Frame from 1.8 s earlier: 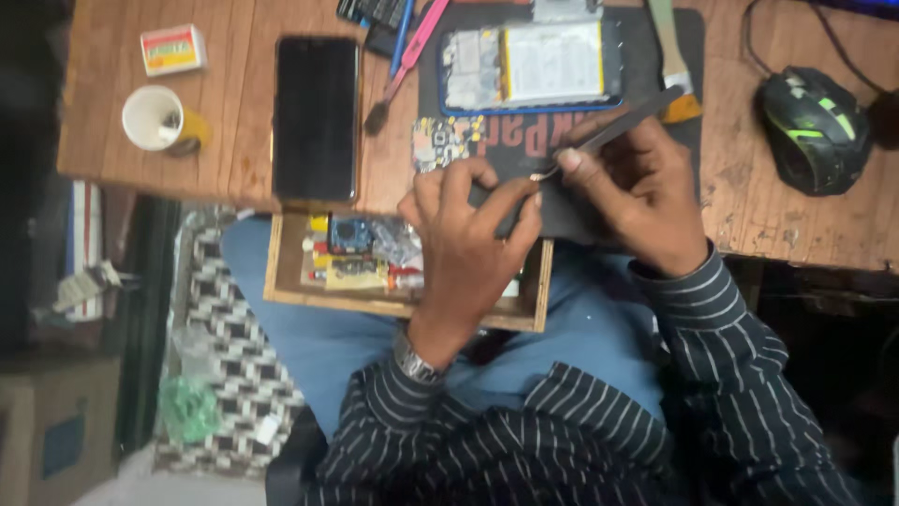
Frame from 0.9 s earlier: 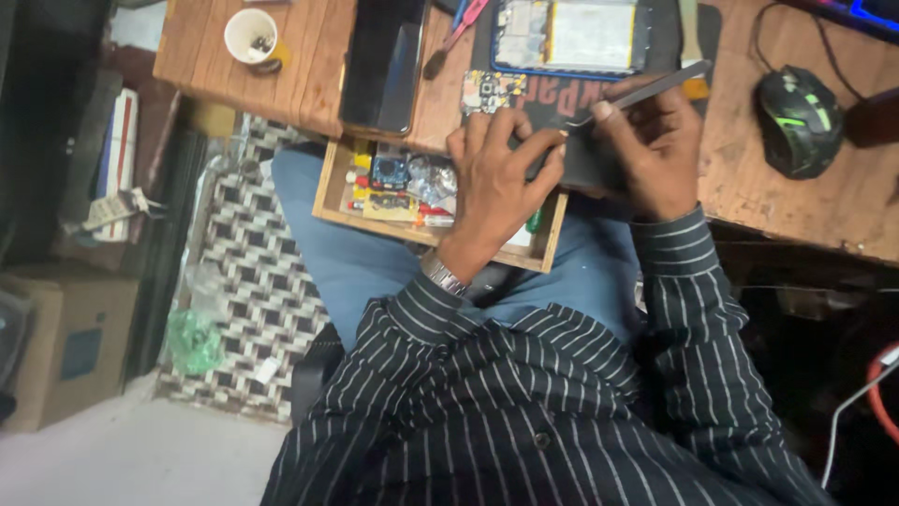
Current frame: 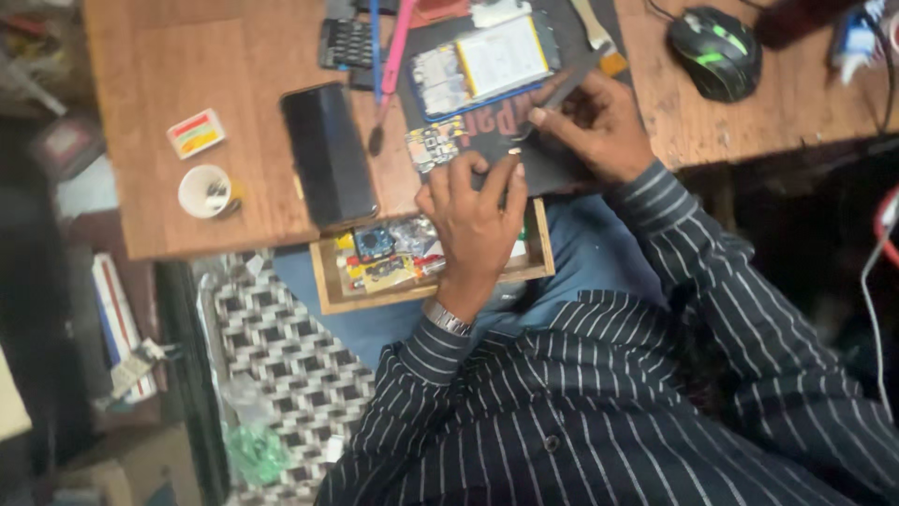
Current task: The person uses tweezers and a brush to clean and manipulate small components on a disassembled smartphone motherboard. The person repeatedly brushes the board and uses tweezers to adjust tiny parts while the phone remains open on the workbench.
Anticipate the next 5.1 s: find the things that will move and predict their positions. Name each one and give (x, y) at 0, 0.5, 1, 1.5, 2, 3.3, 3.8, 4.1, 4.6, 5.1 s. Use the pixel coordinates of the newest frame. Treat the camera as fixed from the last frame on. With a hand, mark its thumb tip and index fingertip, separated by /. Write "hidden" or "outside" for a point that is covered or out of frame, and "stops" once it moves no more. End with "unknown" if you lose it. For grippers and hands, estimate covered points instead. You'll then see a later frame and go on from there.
dark curved-tip tweezers: (559, 94) (563, 94) (559, 95) (567, 114) (562, 124) stops
left hand: (518, 174)/(514, 157) (521, 173)/(513, 158) (517, 164)/(509, 151) (515, 169)/(506, 154) (510, 152)/(505, 148) stops
right hand: (539, 119)/(544, 100) (541, 123)/(544, 105) (533, 121)/(538, 104) (546, 128)/(547, 119) (540, 138)/(544, 129) stops

